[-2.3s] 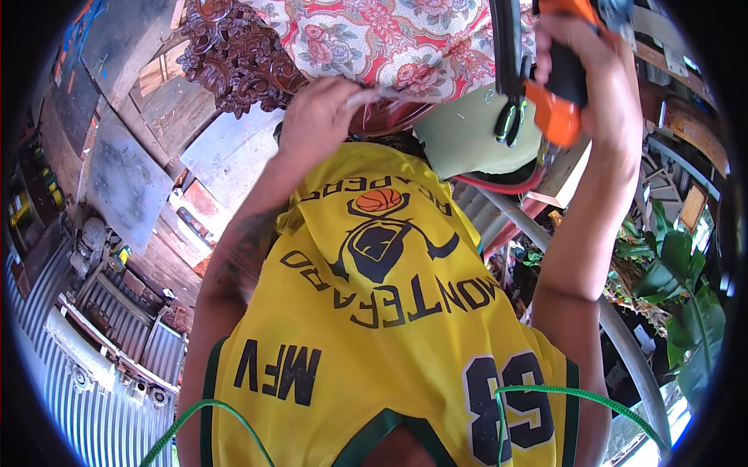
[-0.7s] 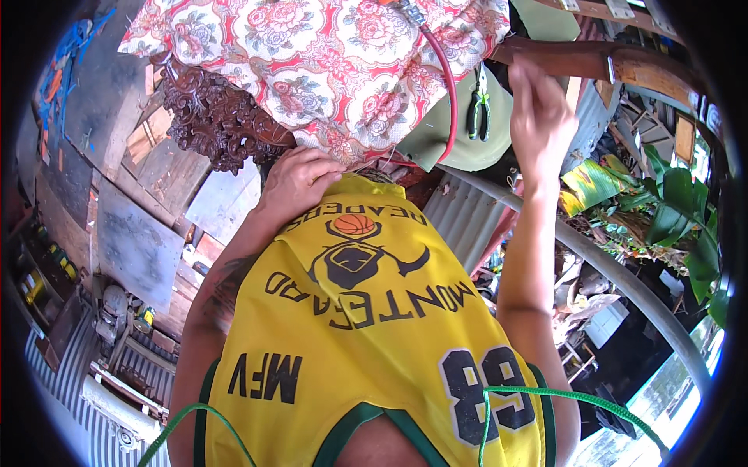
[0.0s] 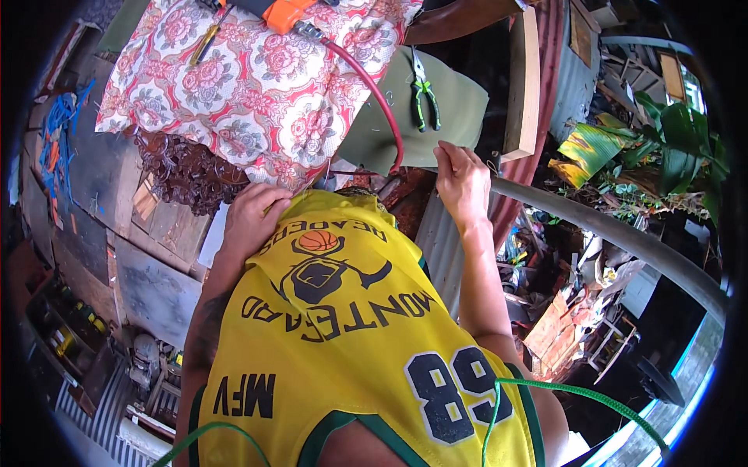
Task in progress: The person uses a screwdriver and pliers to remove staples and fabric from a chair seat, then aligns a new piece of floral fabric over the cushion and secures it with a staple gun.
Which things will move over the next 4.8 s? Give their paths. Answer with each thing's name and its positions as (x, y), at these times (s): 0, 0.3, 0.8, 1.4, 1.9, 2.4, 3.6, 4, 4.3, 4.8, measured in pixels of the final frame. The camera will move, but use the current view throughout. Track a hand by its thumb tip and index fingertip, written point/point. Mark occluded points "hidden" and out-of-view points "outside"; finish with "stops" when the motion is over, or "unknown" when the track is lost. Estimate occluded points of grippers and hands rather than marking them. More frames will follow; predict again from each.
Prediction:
orange and black staple gun: (267, 7) (267, 7) (267, 7) (267, 7) (267, 7) (267, 7) outside outside stops
red air hose: (381, 99) (381, 99) (381, 99) (381, 99) (381, 99) (341, 50) (330, 160) (329, 145) (203, 44) (174, 41)
red floral fabric: (257, 82) (260, 77) (262, 82) (270, 74) (263, 68) stops
left hand: (287, 203)/(286, 196) (275, 188)/(273, 184) (253, 149)/(254, 145) (288, 202)/(283, 197) (221, 146)/(222, 144) (219, 76)/(218, 68) (299, 28)/(293, 4) (293, 113)/(318, 104) (188, 137)/(209, 127) (170, 37)/(174, 33)
right hand: (441, 151)/(443, 145) (429, 110)/(432, 108) (414, 131)/(417, 128) (369, 144)/(372, 140) (356, 145)/(358, 142) (336, 62)/(352, 43) (308, 51)/(327, 52) (296, 33)/(300, 58) outside outside

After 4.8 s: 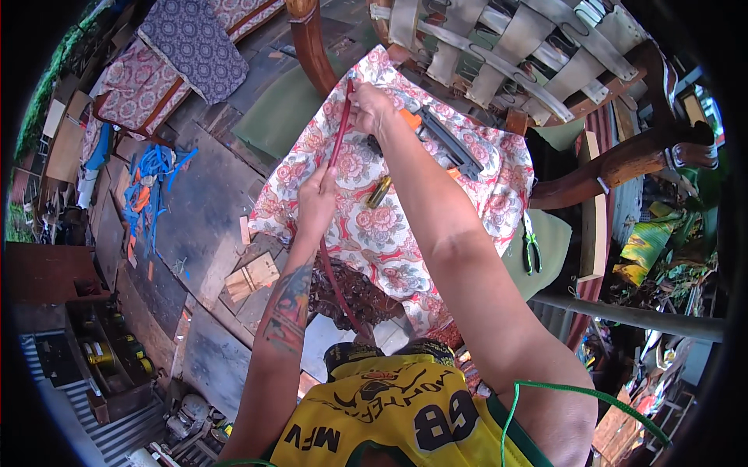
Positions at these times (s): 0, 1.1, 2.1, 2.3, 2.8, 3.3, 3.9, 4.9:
red air hose: (331, 169) (354, 286) stops
yellow-handled screwdriver: (380, 190) (375, 231) (490, 333) (478, 325) (468, 314) (486, 323) (475, 332) (478, 351)
red floral fabric: (380, 198) (380, 198) (404, 236) (406, 232) (402, 186) (400, 219) (418, 254) (428, 273)
left hand: (335, 169)/(331, 162) (371, 244)/(354, 237) (440, 324)/(445, 312) (447, 318)/(449, 301) (448, 318)/(446, 292) (449, 317)/(449, 294) (453, 321)/(456, 304) (460, 335)/(457, 318)
right hand: (347, 90)/(341, 88) (422, 172)/(429, 158) (491, 353)/(489, 347) (481, 348)/(480, 341) (476, 344)/(476, 338) (487, 344)/(485, 344) (483, 356)/(484, 337) (486, 353)/(486, 349)

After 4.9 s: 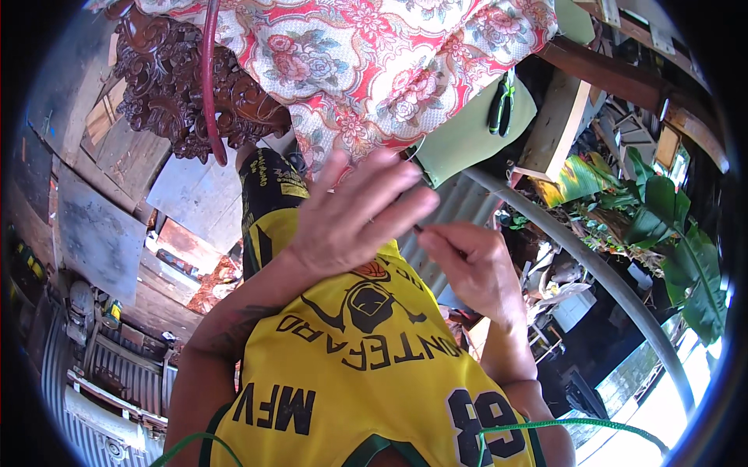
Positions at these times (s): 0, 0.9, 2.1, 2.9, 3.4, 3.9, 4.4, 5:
yellow-handled screwdriver: (416, 228) (418, 69) (258, 69) (314, 60) (311, 60) (289, 52) (284, 47) (281, 41)
red floral fabric: (362, 58) (362, 58) (373, 47) (394, 44) (399, 45) (386, 41) (388, 30) (385, 32)
left hand: (392, 191)/(405, 160) outside (166, 43)/outside (220, 17)/outside (216, 21)/outside (194, 17)/outside (194, 14)/outside (183, 12)/outside
right hand: (432, 236)/(428, 228) (486, 97)/(505, 100) (394, 139)/(381, 117) (390, 159)/(381, 130) (385, 159)/(377, 127) (383, 157)/(374, 128) (379, 174)/(381, 120) (379, 178)/(382, 124)

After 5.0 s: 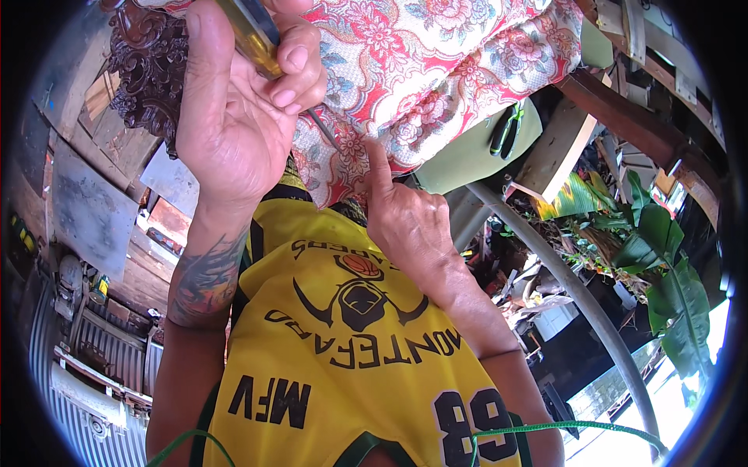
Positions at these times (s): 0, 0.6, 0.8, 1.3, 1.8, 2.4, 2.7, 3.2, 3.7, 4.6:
yellow-handled screwdriver: (278, 72) (395, 122) (388, 125) hidden hidden hidden (406, 47) (427, 44) (438, 55) (372, 258)
green and black pliers: (507, 128) (507, 128) (507, 133) (512, 197) (512, 224) (518, 226) (617, 320) (621, 332) (600, 242) (494, 142)
red floral fabric: (397, 58) (437, 127) stops
left hand: (167, 32)/outside outside/(431, 48) outside/(429, 51) outside/(430, 59) (421, 0)/(430, 61) (431, 11)/(437, 64) (471, 46)/(452, 62) (478, 75)/(481, 53) (482, 81)/(472, 73) (357, 285)/(371, 237)
right hand: (374, 193)/(382, 141) (497, 113)/(527, 113) (502, 112)/(514, 117) (508, 183)/(507, 173) (517, 194)/(519, 169) (520, 197)/(526, 166) (583, 197)/(614, 145) (545, 177)/(555, 107) (567, 167)/(581, 98) (476, 142)/(499, 138)

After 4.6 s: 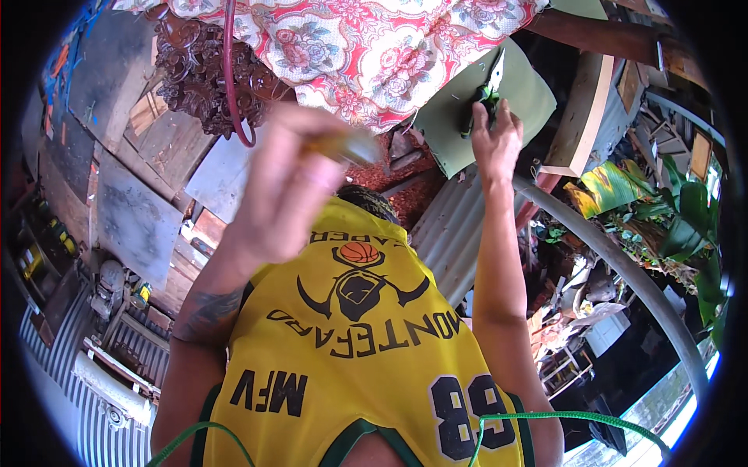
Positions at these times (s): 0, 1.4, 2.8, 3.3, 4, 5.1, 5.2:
yellow-handled screwdriver: (341, 147) (357, 176) (351, 162) stops
green and black pliers: (489, 93) (479, 111) stops
red floral fabric: (362, 41) (312, 29) (311, 27) (305, 26) (308, 12) stops
left hand: (324, 166)/(343, 134) (359, 107)/(365, 109) (362, 108)/(368, 112) (363, 107)/(369, 111) (362, 104)/(367, 107) (360, 106)/(364, 115) (359, 107)/(364, 114)
right hand: (480, 106)/(504, 103) (348, 206)/(363, 186) (331, 197)/(342, 183) (332, 195)/(344, 173) (328, 188)/(342, 167) (340, 190)/(344, 165) (336, 189)/(344, 164)

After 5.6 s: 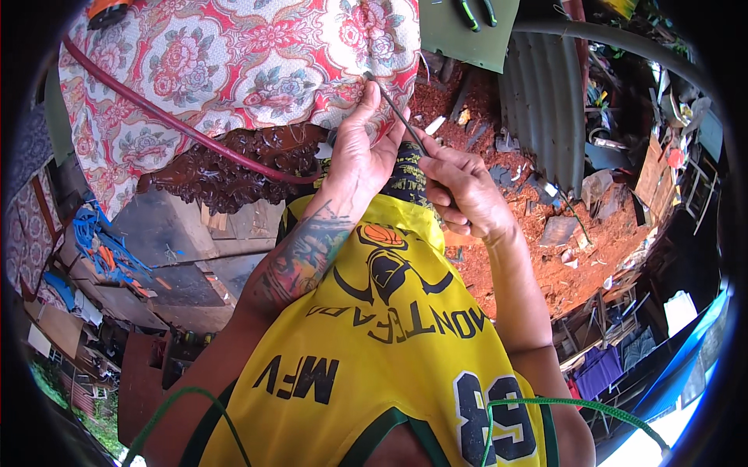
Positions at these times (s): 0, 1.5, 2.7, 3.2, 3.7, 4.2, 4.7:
yellow-handled screwdriver: (413, 133) (323, 137) (346, 111) (348, 113) (345, 116) (346, 108) (345, 105)
green and black pliers: (475, 11) outside (443, 113) (445, 107) (441, 109) (435, 114) (434, 115)
red floral fabric: (240, 64) (263, 50) (284, 54) (283, 60) (290, 61) stops
left hand: (368, 84)/(377, 84) (334, 125)/(359, 128) (384, 87)/(378, 86) (386, 86)/(380, 85) (383, 85)/(380, 85) (382, 80)/(379, 81) (386, 84)/(386, 86)
right hand: (429, 158)/(409, 133) outside/(487, 0) (438, 128)/(447, 142) (441, 125)/(456, 139) (436, 124)/(450, 138) (434, 121)/(437, 143) (435, 105)/(424, 139)

